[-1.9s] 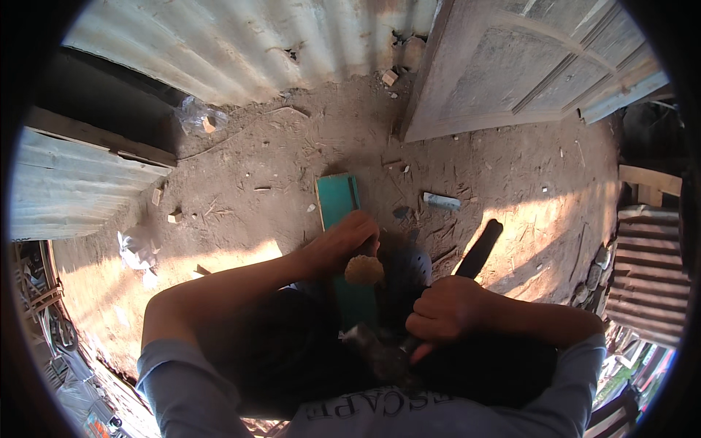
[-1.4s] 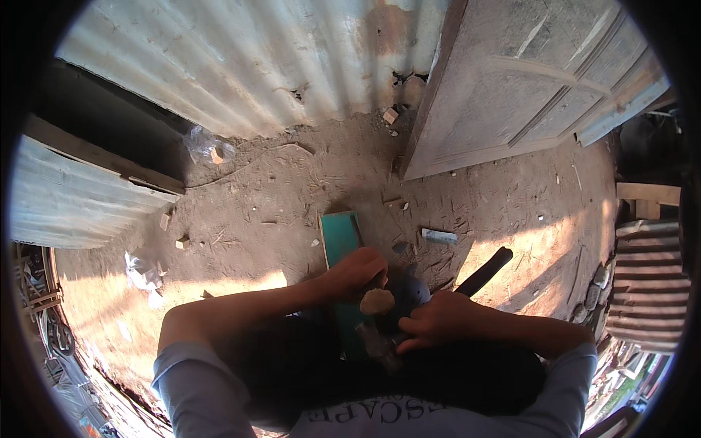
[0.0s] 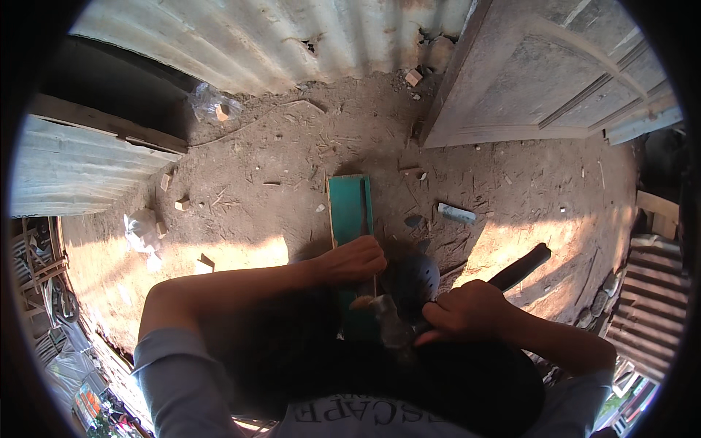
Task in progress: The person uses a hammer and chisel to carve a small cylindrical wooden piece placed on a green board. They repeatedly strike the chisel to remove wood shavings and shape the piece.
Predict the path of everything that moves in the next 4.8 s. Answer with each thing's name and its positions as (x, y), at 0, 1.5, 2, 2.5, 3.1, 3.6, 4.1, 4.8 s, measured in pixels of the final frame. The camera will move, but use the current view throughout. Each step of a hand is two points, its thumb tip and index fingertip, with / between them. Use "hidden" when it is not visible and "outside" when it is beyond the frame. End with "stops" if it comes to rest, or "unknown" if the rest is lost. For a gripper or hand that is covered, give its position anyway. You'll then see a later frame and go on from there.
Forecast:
ball-peen hammer with black handle: (449, 313) (414, 333) (433, 288) (527, 241) (545, 242) (506, 258) (523, 263) (509, 277)
wooden-handled chisel: (367, 252) (342, 250) (375, 234) (416, 212) (433, 207) (437, 194) (434, 195) (430, 198)
left hand: (373, 271)/(375, 264) (347, 271)/(354, 264) (386, 268)/(396, 251) (432, 241)/(449, 217) (454, 232)/(464, 208) (463, 210)/(464, 188) (460, 211)/(461, 195) (449, 224)/(451, 202)
right hand: (420, 343)/(448, 317) (385, 367)/(404, 338) (408, 315)/(432, 292) (532, 242)/(515, 242) (558, 236)/(541, 233) (523, 248)/(508, 247) (535, 241)/(518, 249) (521, 258)/(506, 265)

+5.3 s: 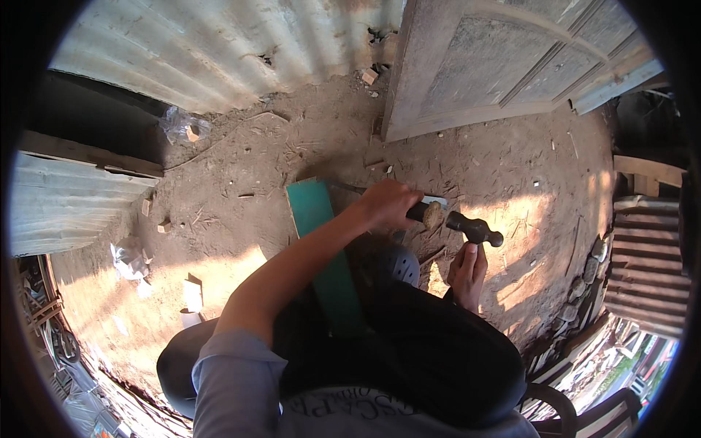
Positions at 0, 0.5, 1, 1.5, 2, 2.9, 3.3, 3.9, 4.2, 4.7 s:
ball-peen hammer with black handle: (467, 254) (477, 256) (473, 254) (473, 254) (487, 235) (470, 203) (479, 211) (474, 214) (478, 215) (497, 218)
wooden-handled chisel: (392, 204) (346, 217) (376, 212) (383, 198) (385, 168) (385, 171) (378, 179) (381, 195) (382, 188) (382, 176)
left hand: (409, 223)/(410, 205) (358, 250)/(364, 237) (396, 236)/(406, 211) (403, 215)/(409, 189) (415, 175)/(408, 158) (412, 179)/(405, 163) (405, 193)/(401, 175) (406, 215)/(406, 193) (409, 201)/(406, 179) (407, 186)/(402, 164)
right hand: (475, 240)/(464, 251) (488, 243)/(472, 256) (484, 242)/(469, 255) (484, 242)/(468, 253) (503, 222)/(487, 237) (485, 181)/(474, 191) (481, 193)/(472, 194) (481, 197)/(473, 213) (486, 198)/(473, 214) (509, 200)/(497, 218)

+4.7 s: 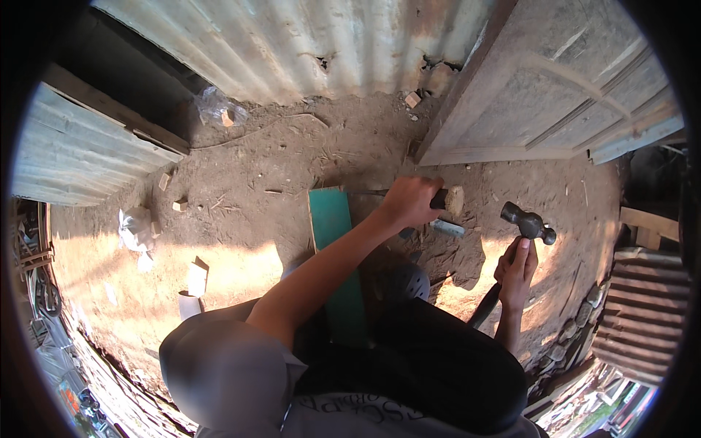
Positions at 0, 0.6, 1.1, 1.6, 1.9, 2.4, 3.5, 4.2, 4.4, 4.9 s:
ball-peen hammer with black handle: (514, 252) (513, 262) (487, 244) (478, 243) (475, 239) (482, 247) (504, 243) (478, 232) (496, 229) (494, 236)
wooden-handled chisel: (414, 197) (413, 195) (410, 195) (412, 195) (409, 194) (403, 201) (401, 188) (400, 186) (388, 188) (390, 214)
left hand: (436, 211)/(434, 189) (436, 209)/(434, 187) (431, 206)/(429, 185) (433, 211)/(429, 190) (432, 209)/(427, 191) (427, 216)/(425, 197) (425, 200)/(417, 179) (424, 200)/(416, 180) (414, 197)/(407, 178) (406, 228)/(407, 214)
right hand: (527, 237)/(513, 252) (523, 246)/(510, 260) (498, 227)/(488, 233) (495, 229)/(485, 240) (496, 228)/(486, 231) (496, 229)/(484, 236) (520, 217)/(505, 228) (499, 216)/(490, 225) (512, 211)/(499, 223) (504, 214)/(495, 228)

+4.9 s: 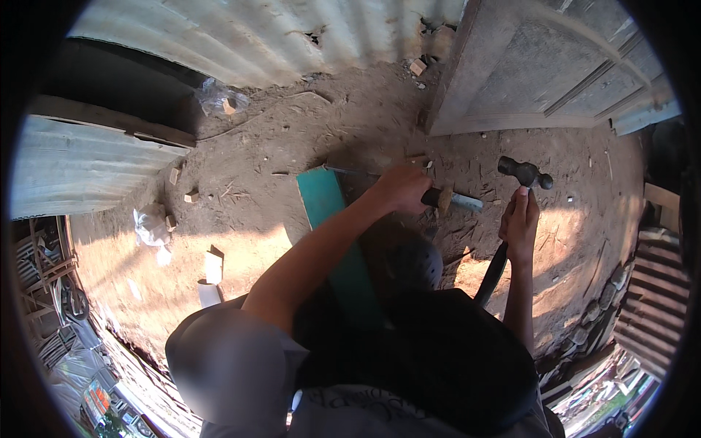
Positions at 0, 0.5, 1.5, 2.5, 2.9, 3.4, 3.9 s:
ball-peen hammer with black handle: (514, 212) (497, 220) (493, 192) (474, 139) (383, 170) (455, 167) (477, 193)
wooden-handled chisel: (403, 189) (405, 191) (307, 129) (312, 134) (329, 147) (355, 164) (376, 217)
left hand: (420, 203)/(420, 189) (424, 208)/(421, 191) (327, 110)/(324, 112) (334, 128)/(332, 126) (358, 148)/(358, 128) (385, 168)/(384, 151) (389, 233)/(393, 221)
right hand: (524, 187)/(514, 203) (504, 202)/(496, 216) (496, 175)/(489, 192) (441, 129)/(440, 119) (357, 171)/(373, 156) (437, 159)/(443, 140) (464, 182)/(461, 187)

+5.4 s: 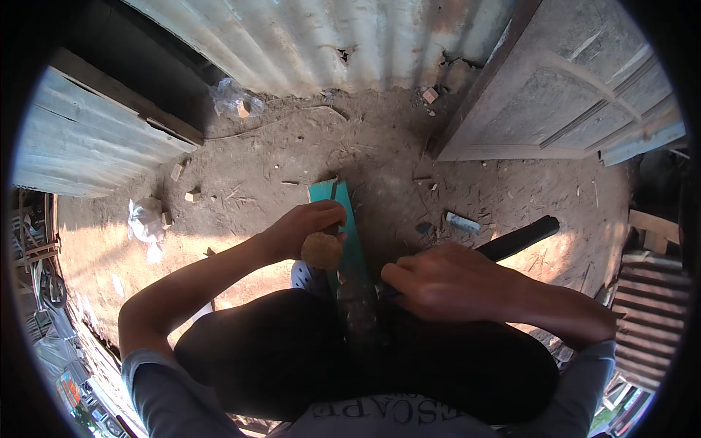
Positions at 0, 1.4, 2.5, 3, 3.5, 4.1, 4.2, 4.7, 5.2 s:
ball-peen hammer with black handle: (422, 279) (363, 143) (366, 134) (393, 93) (422, 62) (349, 133) (435, 71) (375, 146) (382, 130)
wooden-handled chisel: (329, 226) (332, 175) (330, 169) (322, 165) (320, 166) (313, 167) (320, 166) (333, 169) (329, 166)
left hand: (340, 245)/(340, 229) (346, 181)/(348, 145) (345, 174)/(345, 160) (340, 174)/(340, 158) (338, 175)/(338, 162) (332, 173)/(333, 158) (338, 177)/(339, 163) (354, 177)/(355, 159) (345, 176)/(348, 155)
right hand: (402, 296)/(404, 282) (349, 142)/(359, 141) (353, 113)/(381, 129) (365, 89)/(382, 113) (376, 66)/(382, 88) (332, 119)/(353, 127) (386, 62)/(393, 77) (349, 139)/(362, 132) (355, 127)/(376, 129)

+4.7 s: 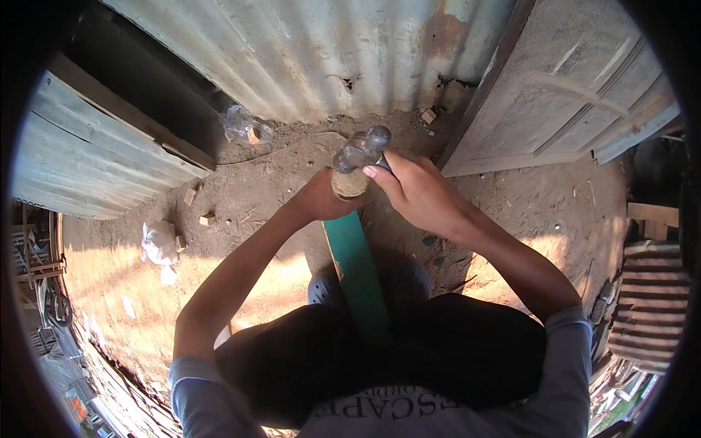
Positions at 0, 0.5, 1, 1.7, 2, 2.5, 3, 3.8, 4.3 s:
ball-peen hammer with black handle: (389, 170) (394, 156) (425, 144) (425, 181) (440, 194) (445, 193) (452, 193) (433, 307) (430, 329)
wooden-handled chisel: (347, 191) (343, 188) (336, 193) (343, 264) (343, 263) (381, 245) (378, 244) (362, 249) (360, 261)
left hand: (367, 197)/(367, 180) (357, 196)/(359, 177) (354, 207)/(354, 191) (355, 278)/(351, 272) (360, 283)/(351, 269) (390, 263)/(401, 249) (385, 254)/(395, 246) (370, 264)/(373, 255) (364, 277)/(372, 270)
right hand: (367, 166)/(376, 158) (372, 155)/(389, 155) (398, 140)/(404, 147) (398, 179)/(404, 182) (415, 189)/(414, 187) (421, 187)/(415, 179) (426, 193)/(423, 187) (408, 337)/(417, 317) (415, 368)/(419, 345)

